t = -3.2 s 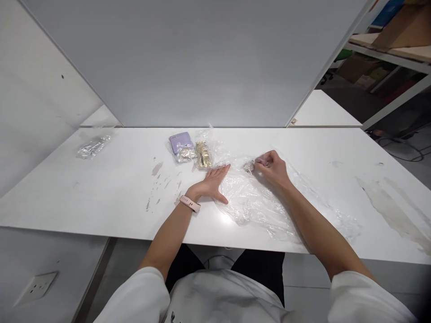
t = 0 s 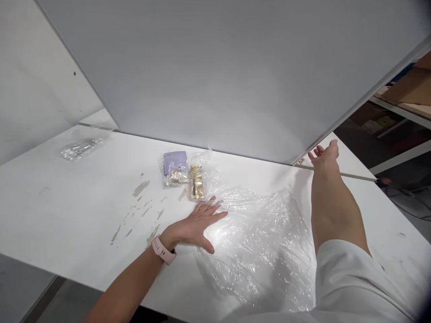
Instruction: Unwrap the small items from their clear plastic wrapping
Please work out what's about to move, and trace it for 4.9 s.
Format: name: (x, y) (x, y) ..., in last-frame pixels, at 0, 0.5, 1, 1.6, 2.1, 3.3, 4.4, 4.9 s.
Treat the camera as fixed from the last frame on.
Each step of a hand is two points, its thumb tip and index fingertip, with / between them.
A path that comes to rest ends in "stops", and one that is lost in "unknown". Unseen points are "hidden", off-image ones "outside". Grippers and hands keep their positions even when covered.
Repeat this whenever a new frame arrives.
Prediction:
large clear plastic wrap: (263, 247) (276, 258) (217, 298) (115, 231) (50, 188) stops
crinkled clear plastic wrap: (203, 170) (203, 170) (203, 170) (206, 179) (220, 210) (228, 226) (253, 242) (235, 248)
gold foil sachet: (196, 182) (196, 182) (196, 182) (196, 186) (205, 220) (218, 222) (215, 212) (197, 209)
pink round wrapped candy: hidden hidden hidden hidden hidden hidden (208, 210) (217, 220)
left hand: (221, 256)/(229, 212) (220, 259)/(229, 212) (211, 284)/(231, 258) unknown
right hand: (337, 141)/(329, 142) (314, 231)/(312, 224) (198, 321)/(189, 279) (199, 201)/(202, 186) (200, 244)/(207, 220) (237, 224)/(235, 226) (307, 218)/(302, 223) (246, 231)/(246, 230)

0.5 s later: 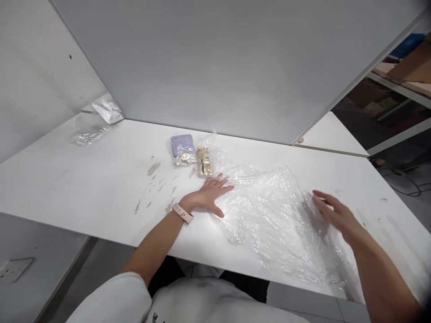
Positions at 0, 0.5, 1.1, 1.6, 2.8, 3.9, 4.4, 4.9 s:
large clear plastic wrap: (276, 220) (229, 247) (139, 201) (74, 168) stops
crinkled clear plastic wrap: (209, 152) (209, 152) (212, 159) (227, 184) (235, 196) (256, 209) (240, 215) (278, 204)
gold foil sachet: (204, 161) (204, 161) (205, 164) (215, 190) (228, 189) (224, 182) (208, 182) (202, 181)
pink round wrapped candy: hidden hidden hidden hidden hidden (217, 184) (225, 192) (233, 200)
left hand: (230, 219)/(235, 185) (225, 232)/(240, 214) unknown
right hand: (309, 196)/(308, 192) (218, 253)/(208, 229) (208, 177)/(210, 164) (212, 210)/(216, 191) (244, 190)/(242, 194) (304, 182)/(299, 188) (252, 195)/(252, 197) (318, 194)/(314, 189)

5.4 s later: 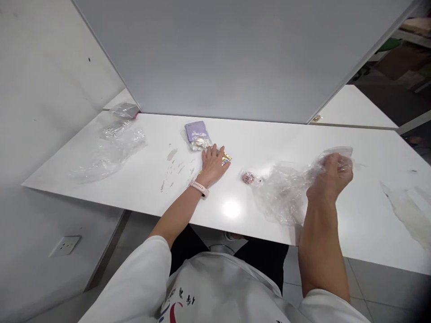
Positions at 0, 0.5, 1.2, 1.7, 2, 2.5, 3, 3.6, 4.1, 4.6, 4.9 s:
crinkled clear plastic wrap: (296, 187) (287, 183) (345, 134) (333, 121) (333, 121) (333, 121) (333, 121) (349, 117) (237, 136) stops
gold foil sachet: (224, 158) (256, 181) (227, 170) (108, 137) (114, 144) (122, 156) (268, 196) (291, 189) (291, 189) (299, 174) (322, 166)
pink round wrapped candy: (248, 178) hidden hidden hidden hidden hidden hidden (288, 179) hidden hidden hidden
grey round wrapped candy: hidden hidden (246, 164) (135, 127) (142, 134) (154, 145) (213, 155) (276, 165) (284, 165) hidden hidden
left hand: (228, 162)/(224, 148) (257, 187)/(261, 173) (235, 170)/(248, 166) (145, 139)/(133, 118) unknown
right hand: (334, 154)/(333, 162) (300, 165)/(306, 159) (341, 125)/(344, 120) (187, 143)/(185, 129) (113, 132)/(117, 121) (150, 150)/(159, 137) (271, 172)/(269, 157) (326, 126)/(327, 131) (279, 169)/(280, 149) (277, 172)/(279, 159) (305, 169)/(311, 158)

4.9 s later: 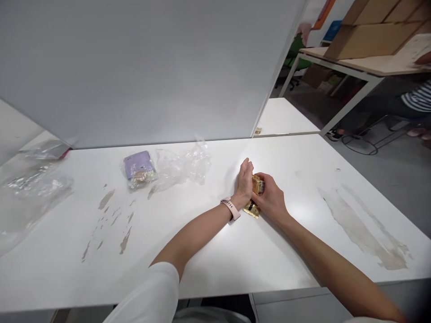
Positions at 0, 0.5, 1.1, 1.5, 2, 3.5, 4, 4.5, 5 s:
large clear plastic wrap: (28, 202) (28, 202) (28, 202) (28, 202) (28, 202) (115, 226) (86, 234) hidden hidden
crinkled clear plastic wrap: (182, 166) (182, 166) (182, 166) (182, 166) (195, 208) (97, 227) (59, 234) hidden hidden
silver foil pouch: (48, 150) (48, 150) (48, 150) (48, 150) (48, 150) (48, 150) (48, 150) (54, 160) (58, 169)
clear packet with black print: (27, 179) (27, 179) (27, 179) (27, 179) (27, 179) (27, 179) (27, 179) (33, 191) (31, 194)
left hand: (250, 163)/(249, 158) (259, 146)/(260, 145) (260, 150)/(265, 149) (238, 152)/(246, 146) (187, 208)/(194, 206) (66, 252)/(93, 223) (32, 260)/(44, 238) outside (8, 198)/outside

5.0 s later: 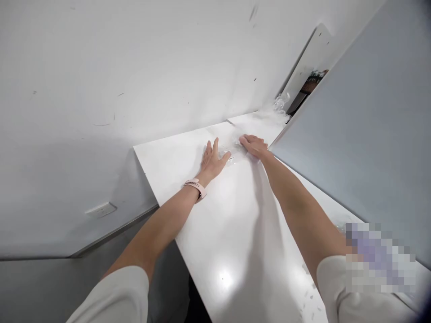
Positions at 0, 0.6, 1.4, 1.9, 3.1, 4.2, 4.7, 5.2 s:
flat clear plastic bag: hidden (246, 186) (379, 300) outside hidden outside hidden hidden
silver foil pouch: (248, 148) (271, 204) outside outside outside stops
clear packet with black print: (229, 156) (256, 231) outside outside outside stops
long clear sleeve with pink item: hidden (308, 296) outside outside hidden outside stops
left hand: (229, 153)/(217, 139) (264, 248)/(259, 220) outside/(346, 295) outside unknown
right hand: (241, 136)/(244, 135) (269, 213)/(267, 201) outside outside unknown

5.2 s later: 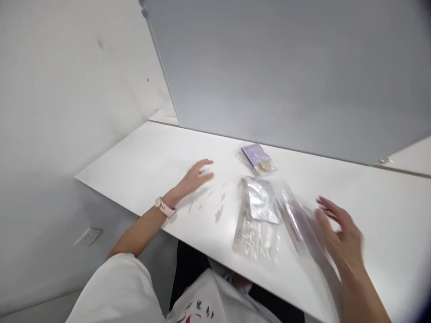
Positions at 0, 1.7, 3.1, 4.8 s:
silver foil pouch: (261, 200) (288, 197) (301, 215) (279, 193)
thin clear plastic film: (261, 198) (289, 203) (293, 275) (315, 216)
left hand: (211, 174)/(212, 162) (291, 207)/(275, 170) (290, 206)/(282, 188) (282, 203)/(268, 187)

